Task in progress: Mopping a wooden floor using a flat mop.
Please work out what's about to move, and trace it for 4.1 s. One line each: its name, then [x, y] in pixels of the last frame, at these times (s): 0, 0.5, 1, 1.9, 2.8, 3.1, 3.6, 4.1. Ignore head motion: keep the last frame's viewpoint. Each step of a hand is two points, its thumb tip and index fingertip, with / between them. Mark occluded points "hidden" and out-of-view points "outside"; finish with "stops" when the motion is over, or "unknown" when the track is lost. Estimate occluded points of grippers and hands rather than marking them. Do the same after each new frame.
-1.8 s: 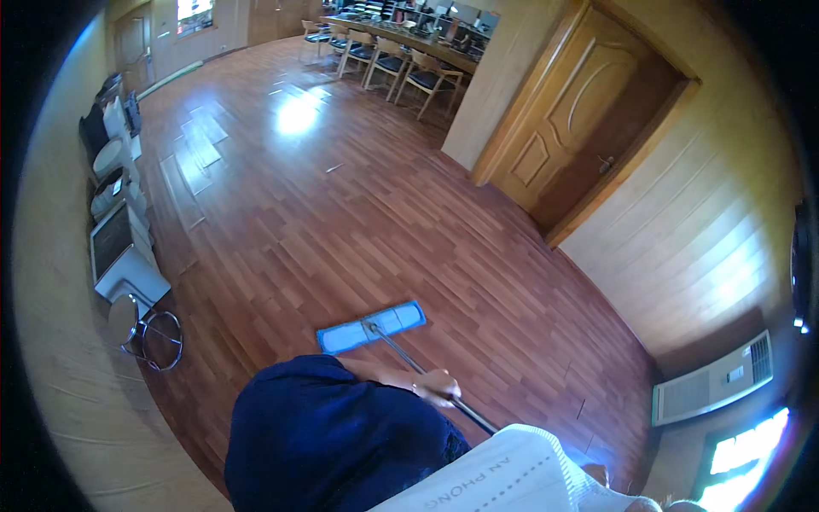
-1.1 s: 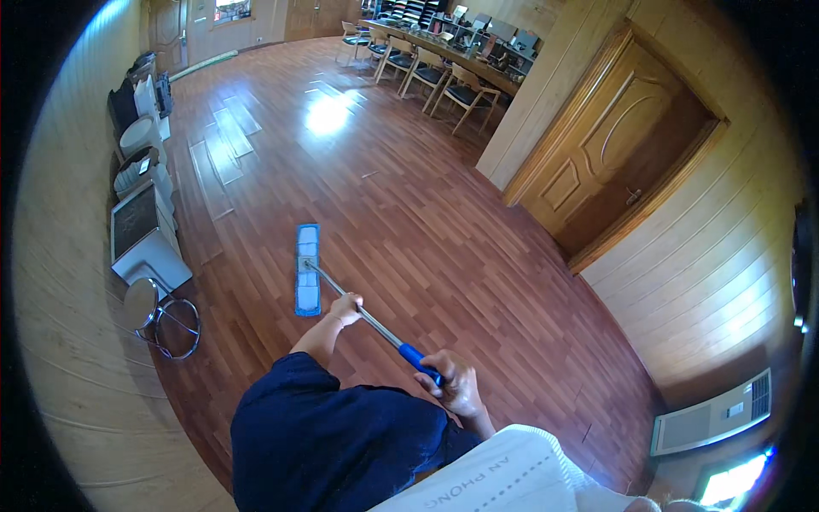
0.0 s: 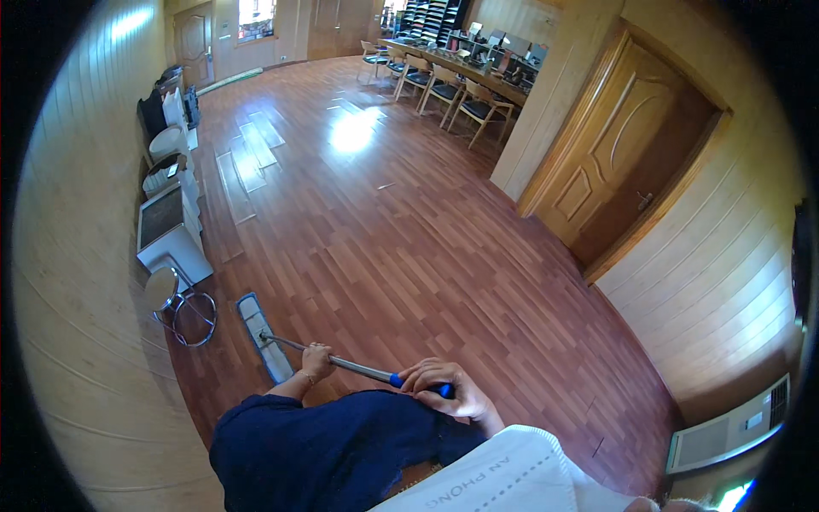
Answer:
blue flat mop with metal handle: [337, 361] [423, 385] [477, 418] [348, 412] [362, 376] [368, 351] [360, 351] [354, 379]
left hand: [338, 358]/[330, 359] [415, 381]/[408, 379] [463, 411]/[458, 408] [337, 405]/[331, 403] [360, 365]/[349, 365] [390, 353]/[387, 358] [331, 374]/[328, 308] [293, 382]/[262, 371]
right hand: [420, 398]/[413, 394] [503, 460]/[504, 450] [565, 505]/[562, 489] [481, 424]/[470, 417] [431, 455]/[419, 443] [428, 479]/[399, 458] [347, 373]/[356, 362] [347, 376]/[360, 372]

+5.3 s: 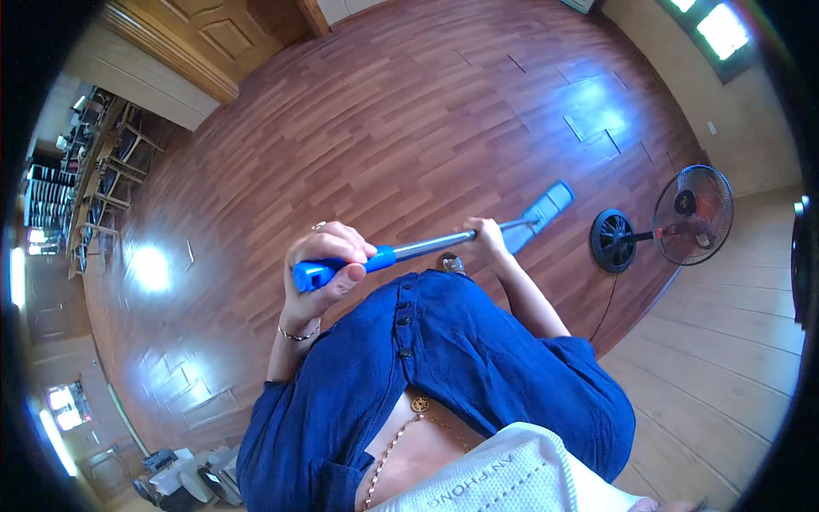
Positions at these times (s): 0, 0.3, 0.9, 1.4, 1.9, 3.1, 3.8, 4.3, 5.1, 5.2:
blue flat mop with metal handle: [461, 237] [493, 254] [516, 195] [400, 240] [382, 285] [372, 210] [359, 315] [332, 213] [448, 129] [448, 127]
left hand: [363, 277]/[359, 265] [450, 278]/[445, 271] [531, 254]/[517, 248] [530, 332]/[507, 339] [508, 361]/[465, 366] [350, 270]/[337, 281] [461, 370]/[414, 369] [355, 313]/[331, 297] [365, 147]/[366, 134] [366, 146]/[367, 133]
right hand: [458, 236]/[467, 236] [491, 241]/[498, 243] [504, 186]/[500, 176] [404, 246]/[409, 236] [373, 285]/[375, 272] [380, 209]/[384, 202] [370, 309]/[368, 308] [343, 230]/[345, 226] [450, 145]/[458, 147] [449, 144]/[459, 146]

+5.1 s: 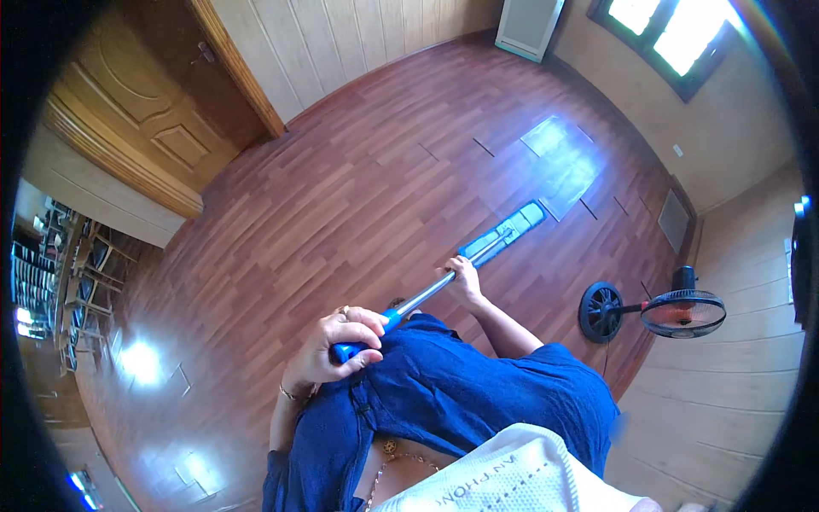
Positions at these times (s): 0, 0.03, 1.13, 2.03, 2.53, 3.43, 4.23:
blue flat mop with metal handle: [444, 280] [444, 279] [348, 393] [348, 430] [365, 280] [382, 238] [284, 267]
left hand: [381, 360]/[380, 347] [381, 359]/[380, 347] [429, 478]/[406, 484] [455, 507]/outside [385, 377]/[368, 375] [324, 298]/[319, 284] [275, 321]/[267, 321]
right hand: [440, 273]/[448, 273] [439, 272]/[448, 272] [351, 373]/[339, 376] [353, 412]/[352, 404] [365, 278]/[366, 275] [387, 250]/[389, 239] [297, 273]/[290, 264]

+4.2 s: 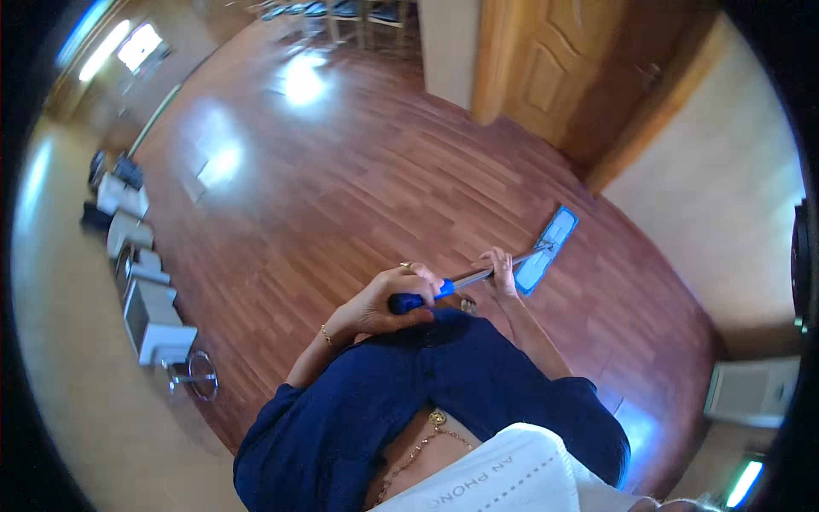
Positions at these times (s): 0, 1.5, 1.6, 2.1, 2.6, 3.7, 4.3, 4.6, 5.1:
blue flat mop with metal handle: [484, 274] [442, 284] [437, 299] [364, 385] [359, 400] [527, 376] [402, 359] [383, 390] [381, 442]
left hand: [434, 318]/[430, 307] [449, 278]/[445, 279] [444, 289]/[441, 290] [378, 356]/[377, 370] [377, 374]/[376, 389] [522, 364]/[516, 362] [408, 330]/[406, 331] [393, 357]/[386, 364] [391, 403]/[387, 405]
right hand: [475, 269]/[482, 258] [557, 309]/[568, 274] [559, 314]/[564, 280] [456, 379]/[441, 362] [425, 388]/[410, 370] [625, 466]/[627, 454] [489, 429]/[494, 423] [462, 447]/[468, 440] [472, 505]/[470, 481]

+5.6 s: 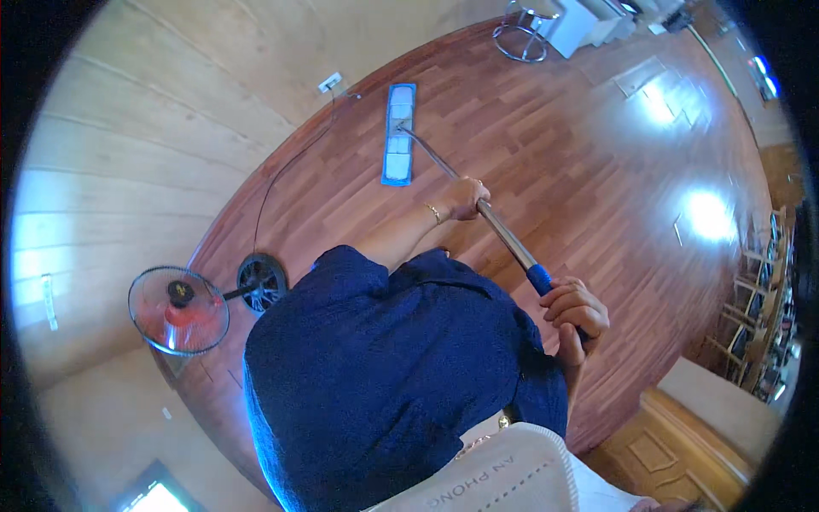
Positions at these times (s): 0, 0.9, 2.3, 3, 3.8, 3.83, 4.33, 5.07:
blue flat mop with metal handle: [486, 210] [390, 229] [579, 271] [514, 117] [554, 125] [554, 123] [561, 71] [513, 73]
left hand: [486, 210]/[477, 207] [397, 227]/[383, 233] [550, 282]/[551, 273] [504, 119]/[503, 123] [550, 154]/[540, 148] [551, 153]/[542, 147] [541, 79]/[549, 71] [505, 56]/[506, 50]
right hand: [557, 328]/[557, 320] [490, 278]/[491, 280] [635, 432]/[630, 421] [546, 157]/[556, 167] [577, 145]/[589, 163] [564, 140]/[580, 155] [533, 86]/[547, 86] [496, 94]/[500, 89]

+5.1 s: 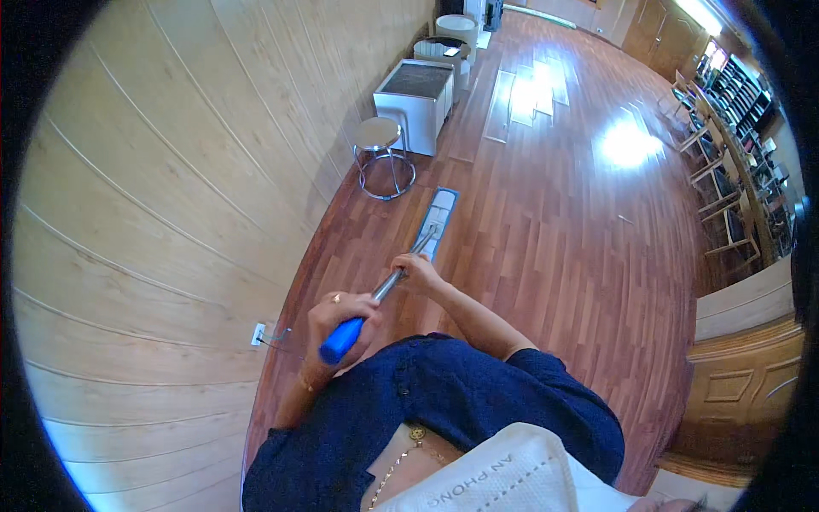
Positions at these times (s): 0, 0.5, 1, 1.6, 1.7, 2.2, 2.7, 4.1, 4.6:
blue flat mop with metal handle: [395, 276] [405, 281] [464, 266] [510, 339] [509, 352] [475, 371] [413, 320] [507, 459] [466, 499]
left hand: [376, 319]/[373, 314] [367, 363]/[349, 354] [421, 318]/[413, 311] [429, 334]/[431, 311] [429, 336]/[435, 314] [373, 370]/[381, 355] [305, 400]/[295, 371] [464, 476]/[486, 461] [486, 493]/[498, 498]
right hand: [395, 279]/[395, 272] [402, 286]/[400, 284] [451, 275]/[458, 271] [499, 330]/[502, 342] [498, 343]/[501, 355] [475, 361]/[475, 373] [409, 312]/[416, 315] [490, 428]/[491, 435] [448, 480]/[452, 484]

